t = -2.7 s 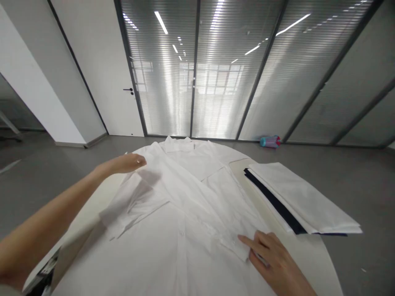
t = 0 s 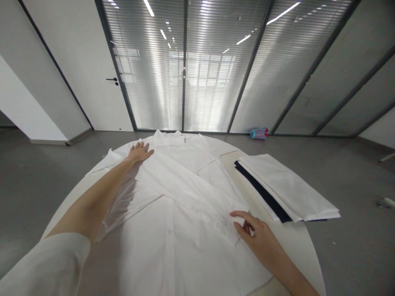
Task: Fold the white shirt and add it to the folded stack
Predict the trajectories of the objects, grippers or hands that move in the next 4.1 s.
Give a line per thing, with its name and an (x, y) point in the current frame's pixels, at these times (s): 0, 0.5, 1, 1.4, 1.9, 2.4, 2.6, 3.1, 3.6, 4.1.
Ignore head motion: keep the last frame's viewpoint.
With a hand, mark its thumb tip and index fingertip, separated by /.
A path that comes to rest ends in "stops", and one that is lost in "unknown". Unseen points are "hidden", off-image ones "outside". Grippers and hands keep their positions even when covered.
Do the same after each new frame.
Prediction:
left hand: (153, 151)/(148, 145) (170, 201)/(176, 195) (159, 193)/(162, 188) (140, 178)/(140, 166) (140, 178)/(139, 166) (173, 169)/(176, 163) (175, 176)/(176, 164) (177, 183)/(177, 165) (190, 195)/(194, 176) (191, 279)/(206, 231)
right hand: (236, 222)/(229, 216) (235, 218)/(231, 214) (235, 221)/(230, 216) (235, 221)/(230, 217) (238, 222)/(234, 217) (179, 176)/(181, 165) (167, 189)/(177, 173) (196, 220)/(206, 195) (205, 227)/(212, 200) (210, 233)/(210, 203)

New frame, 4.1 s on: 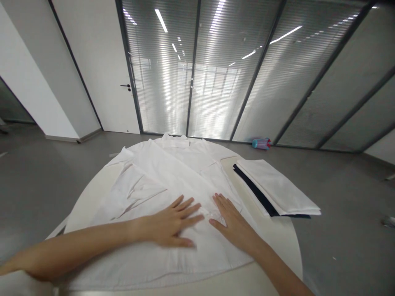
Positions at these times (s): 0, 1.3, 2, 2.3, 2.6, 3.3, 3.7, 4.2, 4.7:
white button-up shirt: (178, 192) (176, 195) (174, 193) (178, 193) (173, 191) (175, 196) (175, 197) (175, 197) (172, 197)
left hand: (192, 249)/(206, 216) (234, 233)/(243, 234) (207, 214)/(221, 207) (203, 235)/(202, 235) (192, 243)/(188, 246) (183, 259)/(181, 261) (179, 263)/(178, 260) (180, 269)/(171, 268) (181, 281)/(166, 276)
right hand: (209, 220)/(210, 196) (231, 208)/(229, 191) (208, 175)/(204, 179) (206, 149)/(211, 149) unknown

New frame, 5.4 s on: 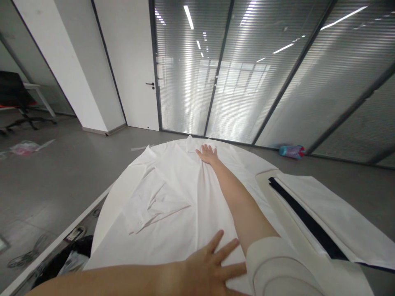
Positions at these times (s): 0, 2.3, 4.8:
white button-up shirt: (196, 206) (194, 215) (196, 203)
left hand: outside (107, 287)/outside unknown
right hand: (196, 150)/(202, 145) (166, 156)/(167, 158) (197, 142)/(197, 144)

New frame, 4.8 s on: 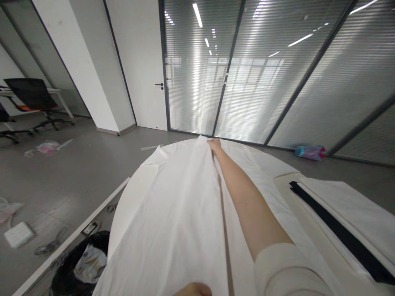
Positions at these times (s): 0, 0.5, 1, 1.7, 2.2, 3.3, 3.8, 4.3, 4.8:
white button-up shirt: (207, 206) (207, 207) (209, 207) (207, 207) (207, 207) (215, 209) (217, 210) (217, 209) (214, 213)
right hand: (208, 142)/(207, 144) (208, 145)/(209, 147) (213, 135)/(211, 137) (190, 149)/(196, 142) (199, 136)/(200, 135) (221, 224)/(225, 228) (228, 234)/(234, 242) (265, 213)/(253, 211) (249, 201)/(238, 194)

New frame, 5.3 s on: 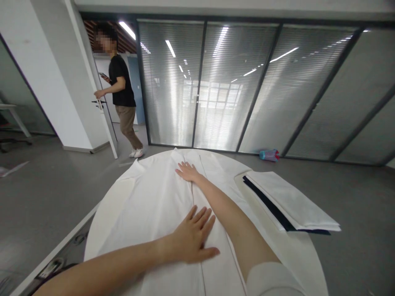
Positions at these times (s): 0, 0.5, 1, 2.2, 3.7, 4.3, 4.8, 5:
left hand: (219, 255)/(217, 217) (224, 283)/(224, 230) (218, 258)/(230, 240) (202, 277)/(216, 257) outside outside outside outside/(168, 287)
right hand: (176, 170)/(179, 163) (171, 161)/(179, 155) (164, 158)/(171, 154) (180, 207)/(175, 198) outside outside (240, 280)/(223, 266) (241, 282)/(221, 271)

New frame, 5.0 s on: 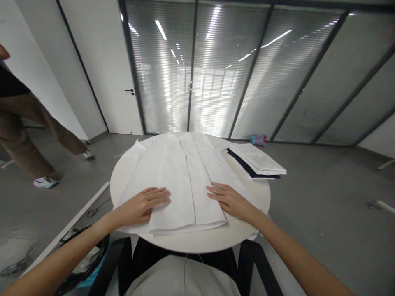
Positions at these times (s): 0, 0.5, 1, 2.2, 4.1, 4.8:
white button-up shirt: (186, 173) (186, 174) (185, 163) stops
left hand: (153, 210)/(171, 201) (161, 203)/(176, 195) (167, 168)/(158, 180) (166, 171)/(164, 156) (170, 163)/(163, 163) (165, 170)/(158, 160)
right hand: (217, 201)/(205, 196) (215, 195)/(205, 195) (206, 170)/(205, 175) (208, 169)/(207, 171) (207, 161)/(206, 164) (206, 170)/(208, 177)

